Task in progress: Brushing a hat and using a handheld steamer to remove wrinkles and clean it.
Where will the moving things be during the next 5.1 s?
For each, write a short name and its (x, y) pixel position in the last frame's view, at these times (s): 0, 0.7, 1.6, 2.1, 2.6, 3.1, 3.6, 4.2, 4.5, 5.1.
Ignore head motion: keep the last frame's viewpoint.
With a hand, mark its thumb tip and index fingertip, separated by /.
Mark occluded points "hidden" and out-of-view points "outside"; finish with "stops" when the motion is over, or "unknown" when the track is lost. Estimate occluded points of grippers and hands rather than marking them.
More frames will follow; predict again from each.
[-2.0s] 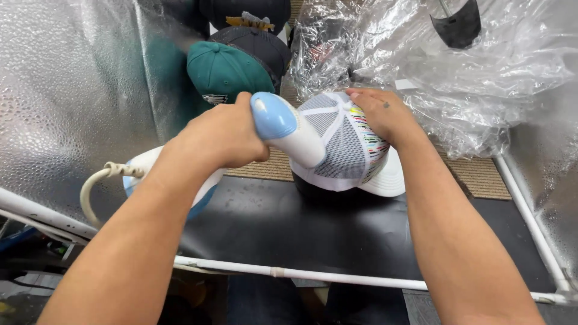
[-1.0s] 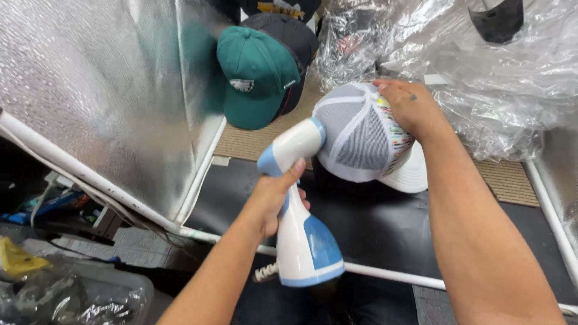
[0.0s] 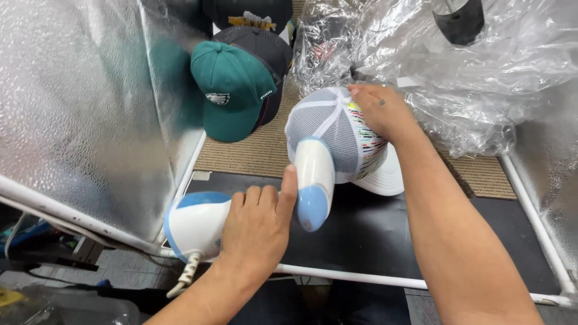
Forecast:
white and blue handheld steamer: (253, 212) (258, 209) (277, 202) (262, 181) (286, 162) (282, 153) (245, 148) (278, 131) (310, 118) (242, 147)
white mesh cap with multicolor streaks: (343, 140) (343, 140) (343, 140) (344, 140) (347, 148) (339, 151) (340, 147) (339, 154) stops
left hand: (274, 204)/(290, 169) (274, 206)/(298, 177) (298, 206)/(324, 177) (285, 167)/(251, 140) (297, 140)/(286, 134) (298, 132)/(276, 111) (282, 152)/(261, 109) (316, 125)/(318, 96) (323, 109)/(328, 90) (276, 144)/(276, 107)
right hand: (357, 93)/(348, 91) (357, 93)/(348, 90) (356, 93)/(349, 89) (371, 88)/(355, 92) (377, 106)/(386, 106) (379, 121)/(387, 126) (347, 73)/(344, 73) (350, 84)/(340, 83) (357, 76)/(349, 78) (359, 77)/(348, 81)

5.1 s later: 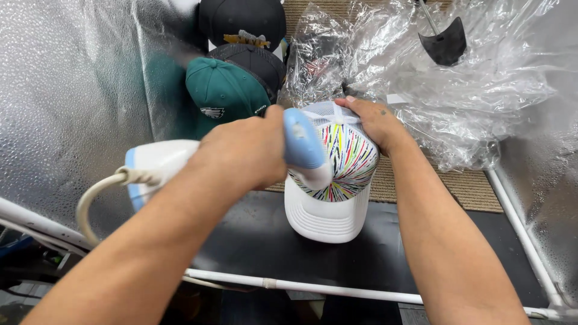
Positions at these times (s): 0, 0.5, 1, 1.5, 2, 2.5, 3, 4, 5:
white and blue handheld steamer: (237, 162) (290, 152) (236, 185) (231, 186) (281, 180) (228, 198) (246, 216) (280, 153) (250, 203)
left hand: (271, 160)/(271, 124) (321, 141)/(327, 111) (254, 181)/(256, 177) (250, 182)/(253, 180) (329, 164)/(328, 150) (255, 192)/(268, 175) (278, 206)/(289, 189) (329, 158)/(329, 131) (273, 200)/(280, 183)
right hand: (351, 94)/(341, 97) (339, 95)/(333, 97) (346, 94)/(341, 94) (347, 96)/(342, 96) (344, 107)/(336, 104) (342, 110)/(343, 101) (338, 108)/(347, 108) (349, 114)/(340, 104) (348, 108)/(340, 103)

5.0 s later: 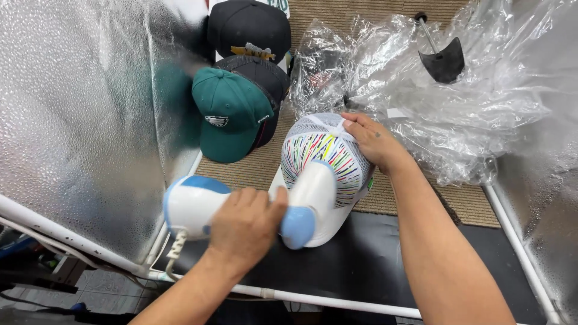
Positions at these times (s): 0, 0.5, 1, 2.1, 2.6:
white and blue handheld steamer: (251, 209) (221, 237) (248, 249) (215, 131) (194, 136)
left hand: (274, 208)/(282, 191) (253, 240)/(242, 212) (272, 252)/(283, 230) (226, 127)/(187, 110) (213, 133)/(171, 133)

